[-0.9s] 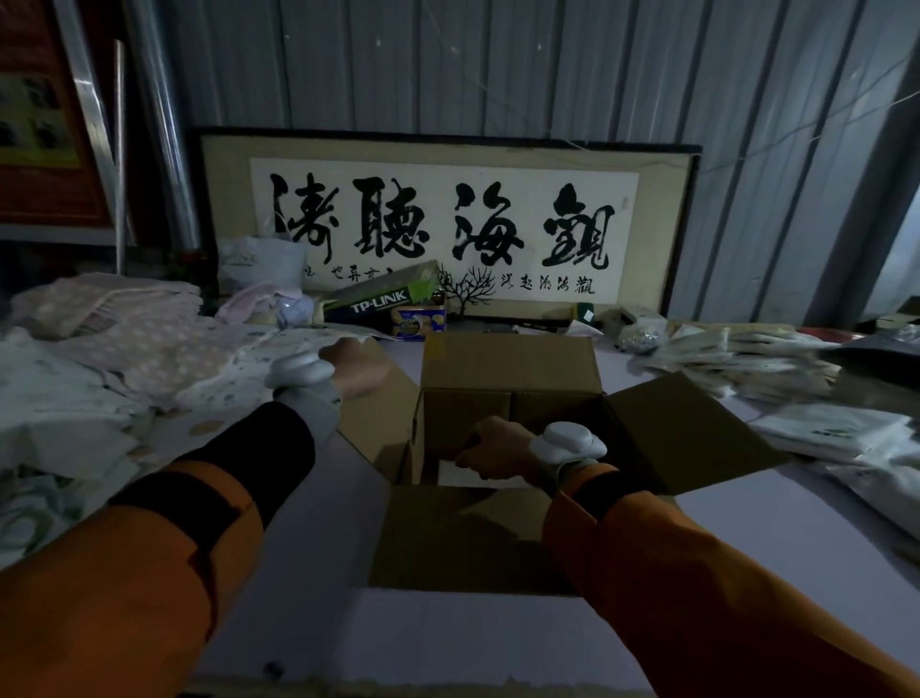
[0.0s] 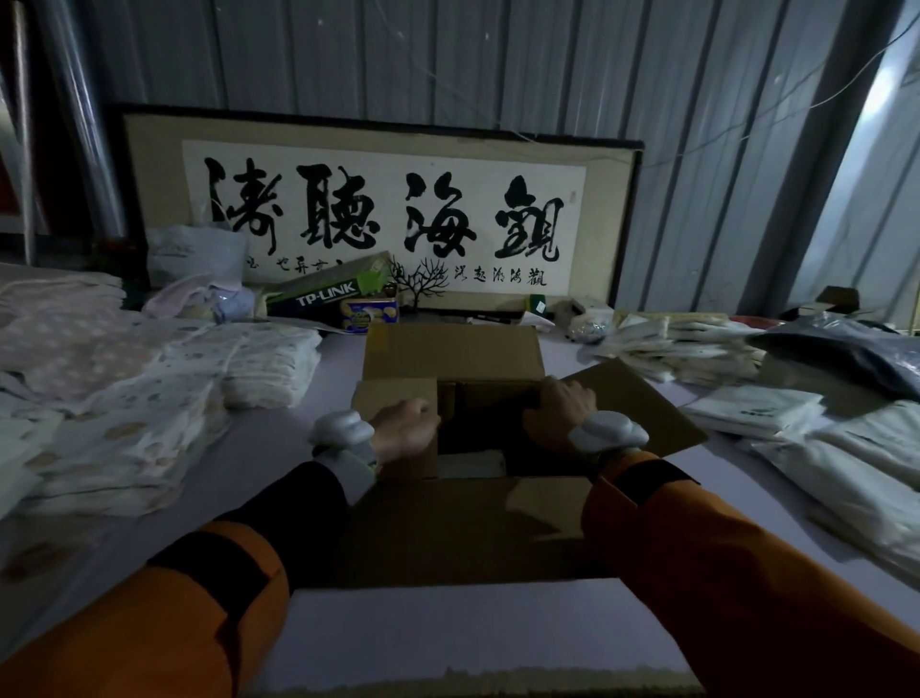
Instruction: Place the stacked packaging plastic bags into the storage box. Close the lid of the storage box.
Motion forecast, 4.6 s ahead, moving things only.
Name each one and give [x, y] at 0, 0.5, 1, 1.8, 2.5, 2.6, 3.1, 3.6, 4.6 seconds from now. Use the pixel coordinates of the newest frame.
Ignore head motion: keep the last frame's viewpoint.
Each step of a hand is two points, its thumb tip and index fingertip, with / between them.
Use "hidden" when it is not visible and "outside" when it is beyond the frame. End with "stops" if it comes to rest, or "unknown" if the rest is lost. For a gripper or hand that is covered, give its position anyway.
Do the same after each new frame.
brown cardboard box: [463, 453] [469, 457] [472, 454] [456, 472] [465, 482] [464, 480] [459, 456] [454, 446] [454, 436]
left hand: [439, 408]/[435, 416] [450, 434]/[437, 410] [453, 436]/[439, 422] [484, 476]/[461, 445] [466, 549]/[471, 482] [457, 510]/[460, 487] [476, 421]/[420, 434] [466, 374]/[424, 382] [466, 418]/[453, 383]

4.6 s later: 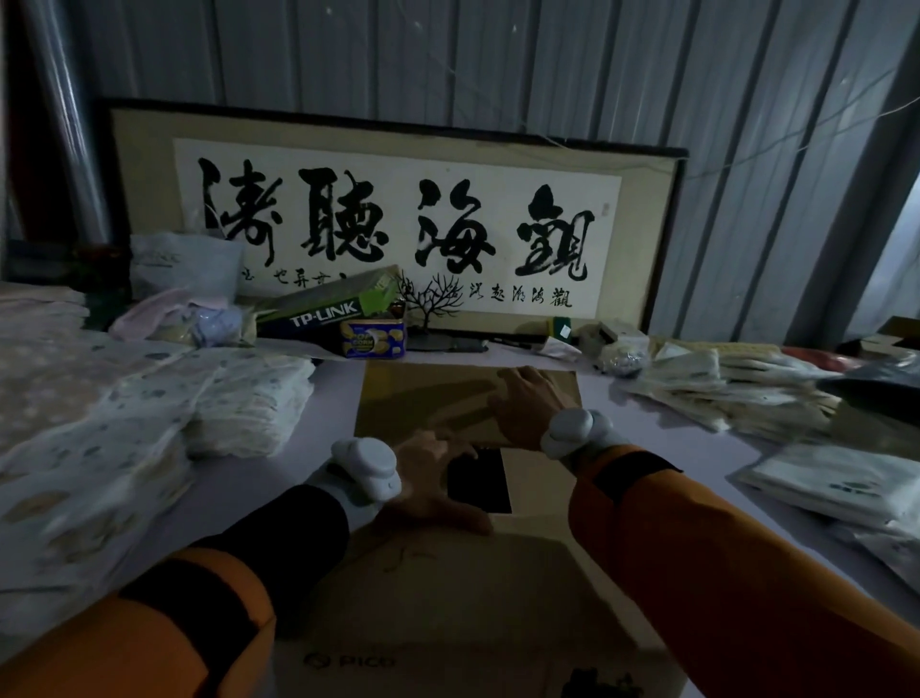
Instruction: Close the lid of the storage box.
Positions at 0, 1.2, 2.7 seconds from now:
brown cardboard box: [474, 533] [478, 602] [431, 485]
left hand: [493, 522]/[473, 454] [484, 529]/[457, 427] [411, 442]/[405, 419]
right hand: [488, 397]/[500, 374] [524, 465]/[515, 474] [459, 443]/[467, 430]

